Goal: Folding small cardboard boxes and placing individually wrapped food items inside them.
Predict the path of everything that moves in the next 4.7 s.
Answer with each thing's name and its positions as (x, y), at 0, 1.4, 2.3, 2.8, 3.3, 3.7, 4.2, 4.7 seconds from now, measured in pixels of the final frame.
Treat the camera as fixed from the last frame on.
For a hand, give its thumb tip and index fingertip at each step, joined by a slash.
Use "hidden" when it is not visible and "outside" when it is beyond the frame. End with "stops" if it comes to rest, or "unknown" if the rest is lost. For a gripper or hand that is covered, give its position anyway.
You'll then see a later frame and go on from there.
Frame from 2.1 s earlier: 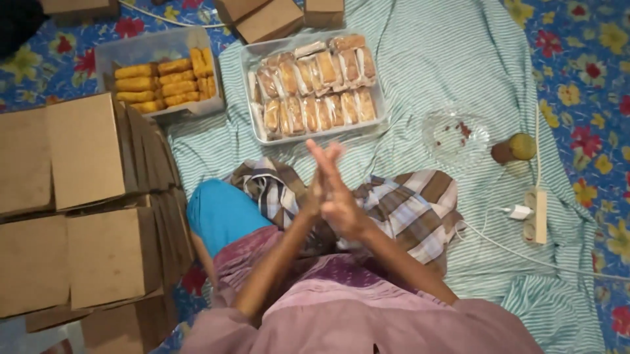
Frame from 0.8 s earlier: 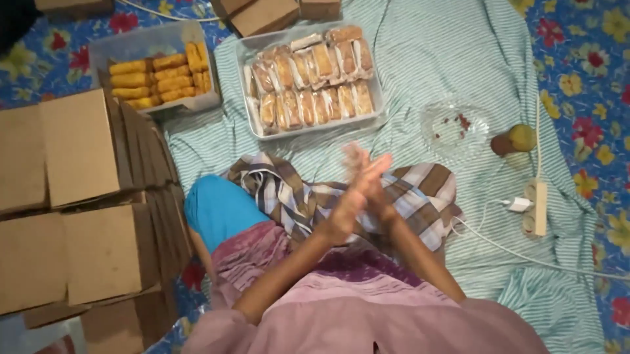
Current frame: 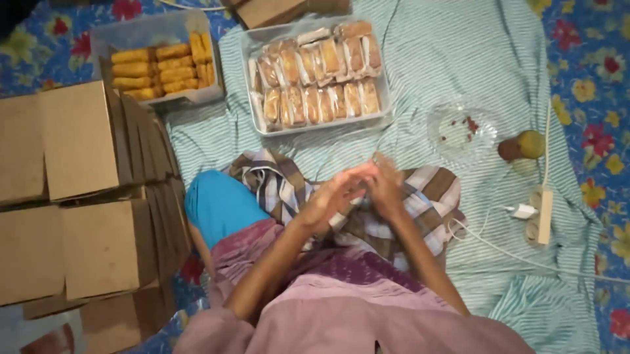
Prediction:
small brown cardboard box with hinged lid: hidden outside (328, 117) (360, 195) (388, 191) (395, 173) (372, 169) (361, 175)
left hand: (340, 173)/(368, 164) (247, 13)/outside (287, 146)/(295, 127) (309, 189)/(325, 188) (326, 191)/(332, 177) (356, 201)/(346, 169) (296, 170)/(307, 166) (290, 176)/(293, 167)
right hand: (364, 176)/(368, 159) (406, 183)/(411, 173) (400, 181)/(406, 178) (391, 204)/(368, 181) (398, 198)/(381, 181) (387, 187)/(388, 171) (410, 207)/(392, 187) (450, 186)/(403, 156)

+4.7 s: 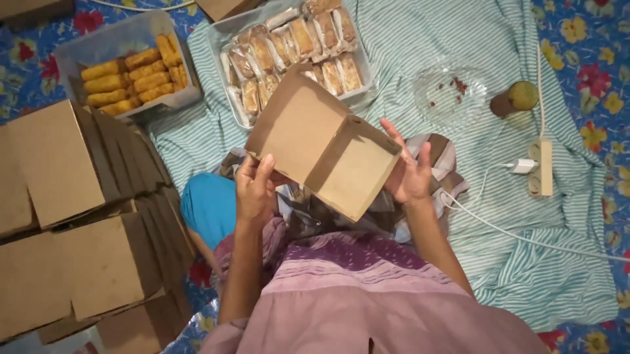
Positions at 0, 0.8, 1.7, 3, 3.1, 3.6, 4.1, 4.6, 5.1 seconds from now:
small brown cardboard box with hinged lid: (325, 146) (337, 170) (342, 172) (342, 172) (342, 170) (337, 166) (363, 150) (356, 159) (354, 143)
left hand: (268, 156)/(271, 146) (290, 179)/(292, 166) (313, 151)/(320, 148) (318, 157)/(321, 152) (314, 157)/(318, 151) (313, 158)/(309, 142) (308, 165)/(294, 131) (293, 146)/(294, 129) (312, 168)/(308, 140)
right hand: (431, 145)/(384, 121) (351, 144)/(354, 125) (357, 159)/(350, 155) (353, 157)/(343, 152) (353, 156)/(343, 152) (352, 150)/(343, 147) (401, 122)/(409, 108) (397, 130)/(406, 116) (396, 117)/(400, 107)

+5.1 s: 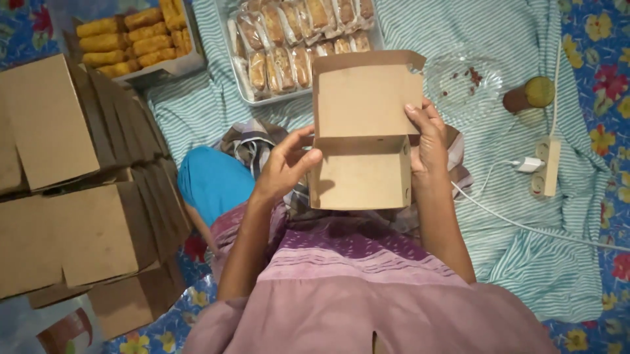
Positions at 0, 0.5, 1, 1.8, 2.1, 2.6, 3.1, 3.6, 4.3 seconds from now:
small brown cardboard box with hinged lid: (364, 133) (341, 103) (330, 105) (363, 108) (376, 138) (384, 131) (373, 125) (368, 134) (373, 124)
left hand: (320, 155)/(317, 125) (309, 134)/(302, 114) (309, 132)/(288, 108) (312, 142)/(317, 121) (348, 180)/(347, 154) (364, 135)/(364, 117) (348, 129)/(347, 125) (341, 135)/(337, 137) (343, 136)/(337, 139)
right hand: (410, 109)/(414, 98) (399, 108)/(388, 106) (380, 131)/(390, 101) (369, 155)/(386, 140) (422, 120)/(408, 106) (386, 129)/(389, 112) (352, 148)/(358, 139) (349, 154)/(353, 145) (345, 154)/(350, 142)

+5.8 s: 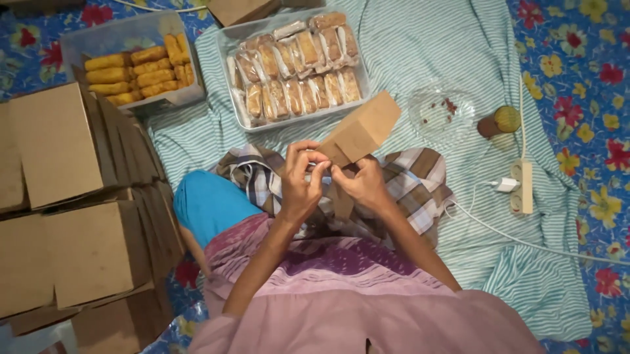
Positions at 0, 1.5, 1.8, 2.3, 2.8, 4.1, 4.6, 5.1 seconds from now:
small brown cardboard box with hinged lid: (354, 146) (322, 153) (325, 155) (323, 155) (318, 152) (354, 136) (348, 131) (362, 145)
left hand: (328, 159)/(326, 159) (316, 153)/(312, 152) (318, 155)/(313, 157) (318, 154)/(310, 156) (308, 153)/(292, 123) (318, 170)/(309, 146) (321, 159)/(318, 146) (331, 168)/(314, 147)
right hand: (331, 171)/(333, 164) (323, 162)/(323, 169) (326, 164)/(331, 177) (325, 161)/(333, 179) (320, 157)/(317, 164) (360, 151)/(356, 127) (337, 163)/(334, 148) (345, 160)/(335, 149)

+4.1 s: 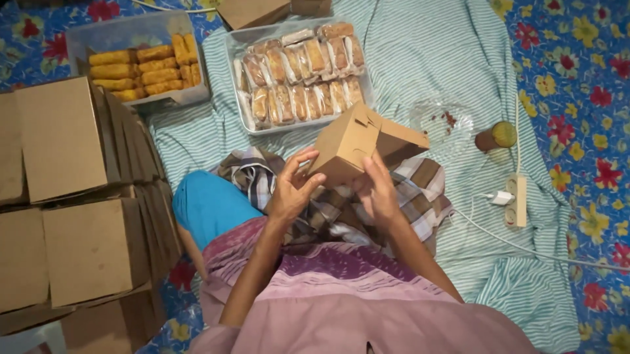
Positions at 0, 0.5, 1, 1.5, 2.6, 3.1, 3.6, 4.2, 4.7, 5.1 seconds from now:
small brown cardboard box with hinged lid: (362, 144) (357, 138) (371, 152) (373, 159) (360, 163) (349, 173) (366, 173) (350, 172) (347, 170) (345, 167)
left hand: (325, 174)/(318, 151) (333, 164)/(330, 151) (342, 173)/(327, 152) (333, 172)/(325, 157) (336, 163)/(332, 155) (329, 172)/(323, 163) (338, 167)/(334, 148) (326, 163)/(321, 162) (321, 160)/(316, 163) (317, 155)/(309, 150)
right hand: (367, 158)/(363, 135) (344, 169)/(342, 154) (352, 167)/(342, 156) (350, 174)/(343, 161) (343, 179)/(341, 171) (358, 168)/(351, 173) (342, 171)/(343, 164) (327, 169)/(338, 163) (321, 165)/(336, 158) (315, 156)/(335, 156)

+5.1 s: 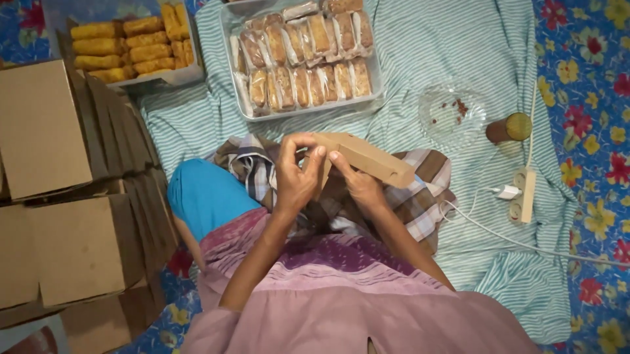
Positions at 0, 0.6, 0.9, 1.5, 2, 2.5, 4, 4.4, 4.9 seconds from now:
small brown cardboard box with hinged lid: (352, 161) (345, 162) (348, 163) (340, 143) (333, 154) (342, 156) (348, 160) (344, 165) (327, 117)
left hand: (323, 148)/(314, 142) (342, 174)/(327, 137) (332, 168)/(316, 138) (327, 164)/(303, 144) (345, 166)/(334, 145) (345, 166)/(340, 147) (332, 157)/(334, 151) (316, 150)/(317, 143) (284, 93)/(284, 88)
right hand: (321, 150)/(341, 147) (326, 155)/(337, 154) (322, 160)/(341, 152) (373, 140)/(367, 145) (359, 144)/(356, 137) (366, 146)/(357, 144) (342, 149)/(343, 147) (331, 145)/(333, 139) (367, 160)/(372, 150)

